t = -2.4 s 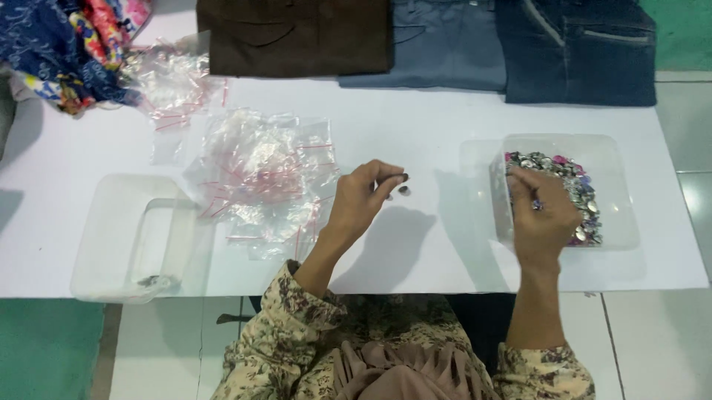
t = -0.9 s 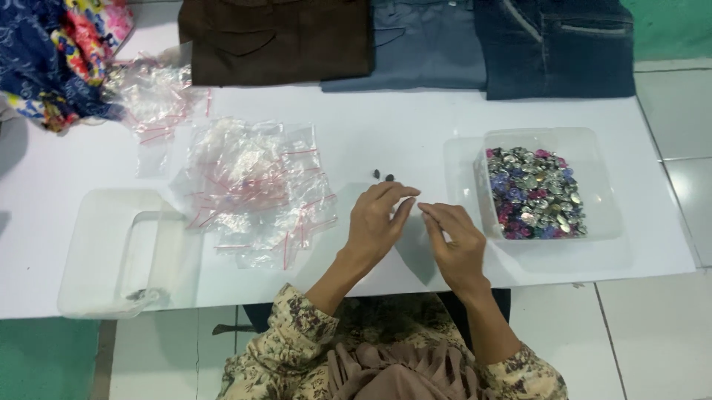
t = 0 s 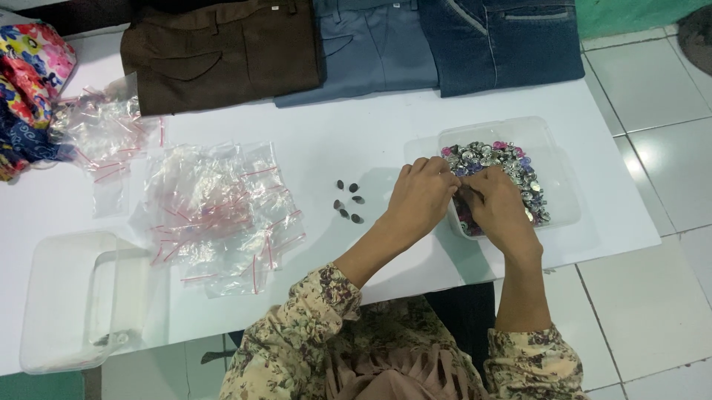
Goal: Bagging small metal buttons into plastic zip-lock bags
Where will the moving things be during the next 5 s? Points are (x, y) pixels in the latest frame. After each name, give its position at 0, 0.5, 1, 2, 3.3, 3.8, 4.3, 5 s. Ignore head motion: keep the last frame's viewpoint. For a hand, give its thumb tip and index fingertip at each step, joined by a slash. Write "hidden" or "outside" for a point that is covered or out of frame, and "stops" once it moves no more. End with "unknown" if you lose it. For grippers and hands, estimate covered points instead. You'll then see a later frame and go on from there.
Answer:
dark metal button: hidden hidden hidden (377, 225) hidden (345, 230) stops
dark metal button: hidden hidden hidden (422, 209) hidden hidden hidden (357, 231)
left hand: (452, 187)/(453, 186) (461, 204)/(460, 198) (472, 201)/(469, 201) (373, 233)/(373, 225) (388, 205)/(389, 198) (448, 152)/(450, 152) (456, 142)/(453, 148) (387, 158)/(388, 150)
right hand: (464, 191)/(455, 183) (485, 174)/(489, 170) (480, 173)/(486, 173) (422, 213)/(426, 211) (402, 228)/(401, 222) (480, 168)/(473, 158) (477, 175)/(471, 169) (484, 159)/(478, 156)

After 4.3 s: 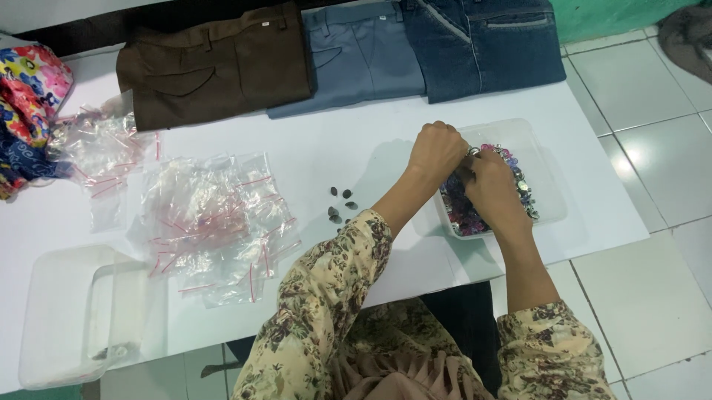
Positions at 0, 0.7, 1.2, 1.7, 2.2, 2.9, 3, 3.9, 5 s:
small clear zip-lock bag: hidden hidden hidden hidden hidden (257, 323) (273, 274) (307, 193) (301, 193)
dark metal button: hidden (377, 152) (324, 182) (318, 190) (277, 212) (277, 212) (277, 212) hidden hidden
dark metal button: hidden (467, 156) (339, 180) (334, 189) (328, 194) stops
left hand: (447, 144)/(444, 150) (379, 160)/(379, 152) (325, 188)/(324, 184) (319, 191)/(317, 184) (192, 251)/(195, 240) (204, 292)/(207, 272) (232, 291)/(235, 262) (309, 190)/(301, 188) (317, 202)/(299, 172)
right hand: (468, 175)/(462, 169) (472, 158)/(466, 155) (342, 182)/(339, 182) (333, 185)/(332, 180) (241, 280)/(237, 273) (276, 320)/(265, 322) (289, 282)/(277, 283) (304, 201)/(305, 185) (330, 188)/(330, 181)

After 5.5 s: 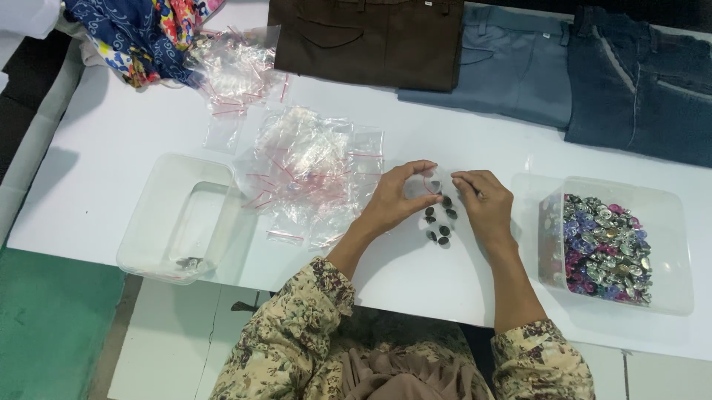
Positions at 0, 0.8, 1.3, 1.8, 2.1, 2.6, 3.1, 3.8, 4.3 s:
right hand: (456, 177)/(453, 176) (439, 193)/(439, 186) (451, 183)/(451, 174) (448, 184)/(449, 173) (459, 182)/(458, 176) (447, 210)/(442, 203) (456, 190)/(454, 183) (457, 191)/(457, 183) (431, 220)/(429, 217)

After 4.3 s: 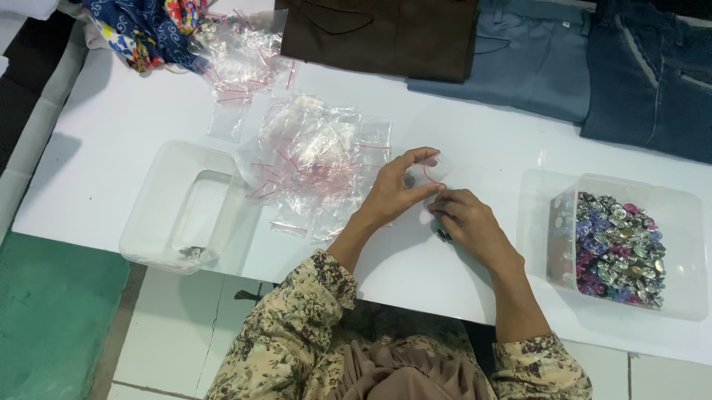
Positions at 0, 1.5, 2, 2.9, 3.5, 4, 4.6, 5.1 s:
small clear zip-lock bag: (426, 171) (426, 171) (428, 176) (443, 193) (418, 169) (421, 168) (441, 189) (457, 195)
left hand: (441, 191)/(436, 152) (443, 191)/(437, 151) (445, 195)/(440, 156) (454, 209)/(455, 172) (440, 186)/(432, 146) (441, 185)/(433, 146) (456, 203)/(461, 173) (444, 181)/(469, 175)
right hand: (437, 216)/(435, 213) (447, 240)/(447, 214) (446, 219)/(449, 214) (467, 192)/(470, 182) (436, 237)/(438, 210) (441, 229)/(443, 221) (485, 191)/(486, 180) (449, 200)/(455, 198)

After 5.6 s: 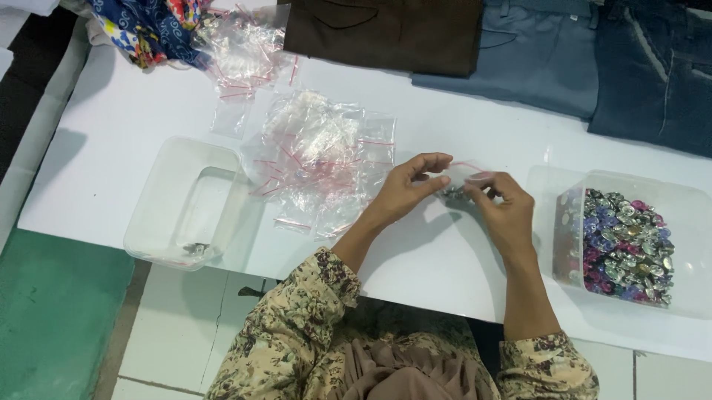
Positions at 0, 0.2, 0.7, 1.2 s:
left hand: (450, 184)/(449, 158) (453, 196)/(453, 163) (457, 199)/(458, 166) (450, 184)/(450, 184)
right hand: (462, 184)/(469, 184) (458, 192)/(465, 190) (455, 189)/(457, 193) (459, 192)/(458, 185)

